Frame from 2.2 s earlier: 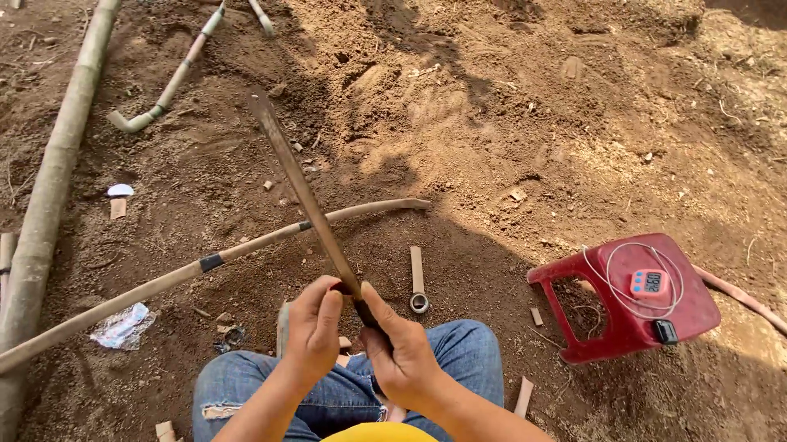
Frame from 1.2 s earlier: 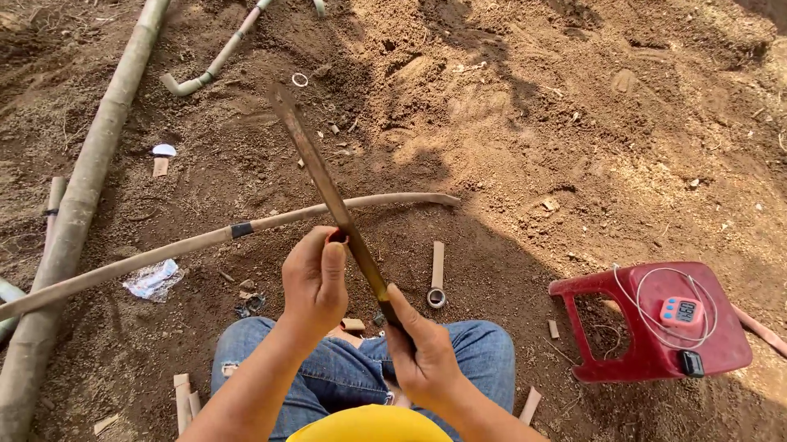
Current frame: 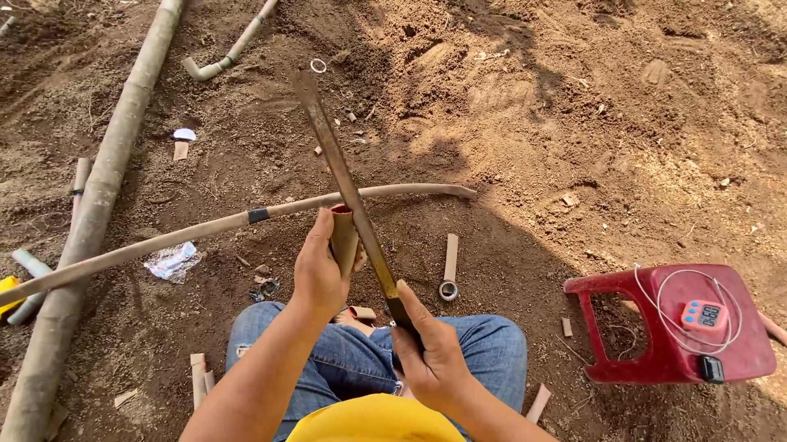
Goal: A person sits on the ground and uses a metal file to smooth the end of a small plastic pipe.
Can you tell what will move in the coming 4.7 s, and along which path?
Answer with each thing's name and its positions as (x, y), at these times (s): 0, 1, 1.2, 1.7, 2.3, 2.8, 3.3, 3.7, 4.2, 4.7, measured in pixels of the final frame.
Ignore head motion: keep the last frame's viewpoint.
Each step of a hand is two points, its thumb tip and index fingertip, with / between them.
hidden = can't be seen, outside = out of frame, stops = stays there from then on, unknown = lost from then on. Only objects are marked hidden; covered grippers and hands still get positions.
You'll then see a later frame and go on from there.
long metal file with black handle: (354, 205) (369, 253) (371, 254) (346, 249) (398, 196) (375, 216) (339, 232) (343, 226) (362, 203) (333, 235)
short plastic pipe with red inside: (343, 236) (325, 236) (333, 230) (305, 228) (393, 257) (350, 229) (326, 248) (331, 243) (382, 283) (305, 230)
left hand: (324, 212)/(352, 218) (319, 214)/(349, 213) (322, 211)/(346, 216) (315, 218)/(335, 218) (378, 248)/(395, 253) (362, 235)/(383, 243) (341, 248)/(360, 253) (340, 249)/(362, 252) (363, 266)/(379, 270) (315, 227)/(340, 233)
right hand: (395, 337)/(395, 285) (420, 370)/(419, 323) (420, 370)/(419, 323) (408, 354)/(402, 308) (421, 326)/(425, 273) (417, 336)/(419, 285) (401, 352)/(398, 301) (401, 347)/(398, 297) (399, 340)/(398, 288) (393, 352)/(390, 302)

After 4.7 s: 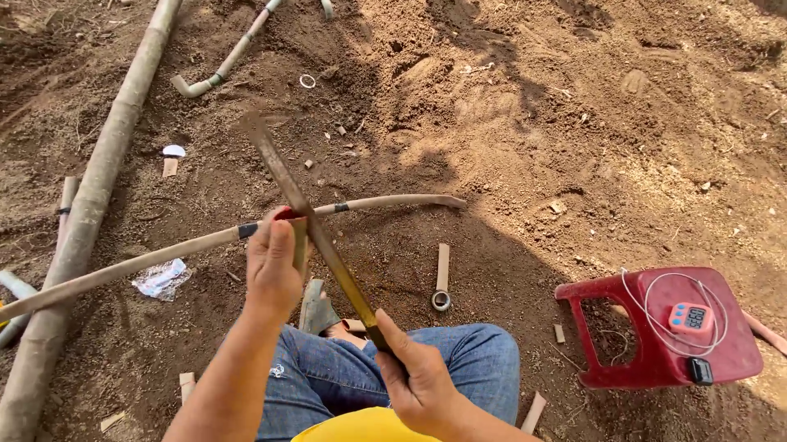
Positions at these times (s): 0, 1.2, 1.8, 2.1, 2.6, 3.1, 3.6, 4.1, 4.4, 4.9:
long metal file with black handle: (323, 243) (338, 241) (352, 213) (356, 211) (346, 210) (330, 240) (321, 239) (318, 251) (323, 215) (328, 211)
short plastic pipe with red inside: (295, 238) (321, 248) (355, 264) (364, 273) (355, 265) (313, 251) (306, 249) (284, 234) (331, 263) (336, 261)
left hand: (304, 236)/(330, 240) (324, 248)/(347, 256) (343, 250)/(361, 259) (348, 255)/(368, 264) (339, 252)/(361, 262) (313, 248)/(343, 242) (284, 242)/(320, 223) (266, 231)/(299, 218) (302, 248)/(330, 242) (313, 246)/(337, 249)
right hand: (386, 358)/(381, 308) (389, 354)/(386, 304) (392, 346)/(392, 295) (392, 339)/(391, 290) (392, 344)/(390, 293) (385, 357)/(381, 307) (384, 357)/(376, 309) (388, 364)/(380, 317) (398, 355)/(392, 308) (397, 353)/(397, 305)

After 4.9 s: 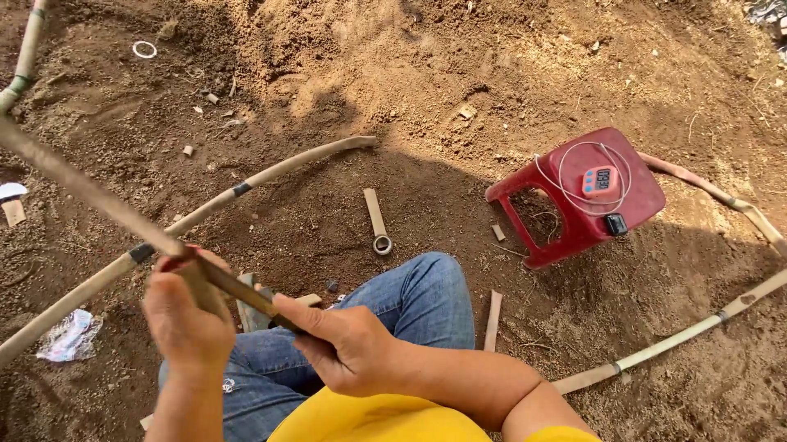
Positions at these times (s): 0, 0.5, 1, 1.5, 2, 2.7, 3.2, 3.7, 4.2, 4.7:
long metal file with black handle: (150, 233) (144, 266) (197, 243) (202, 218) (192, 224) (186, 217) (186, 255) (190, 260) (171, 230) (191, 241)
short plastic pipe with red inside: (197, 282) (122, 282) (215, 287) (256, 300) (230, 287) (258, 293) (187, 287) (185, 285) (238, 291) (237, 289)
left hand: (151, 280)/(197, 266) (104, 285)/(161, 265) (191, 287)/(239, 271) (209, 298)/(262, 289) (190, 289)/(241, 278) (203, 291)/(258, 267) (165, 289)/(224, 274) (159, 290)/(223, 270) (180, 297)/(237, 271) (182, 294)/(248, 280)
right hand: (307, 347)/(282, 304) (310, 358)/(275, 323) (312, 346)/(283, 304) (310, 339)/(284, 294) (308, 343)/(282, 300) (305, 339)/(277, 295) (305, 352)/(276, 312) (305, 355)/(278, 314) (311, 341)/(289, 304) (315, 345)/(290, 307)

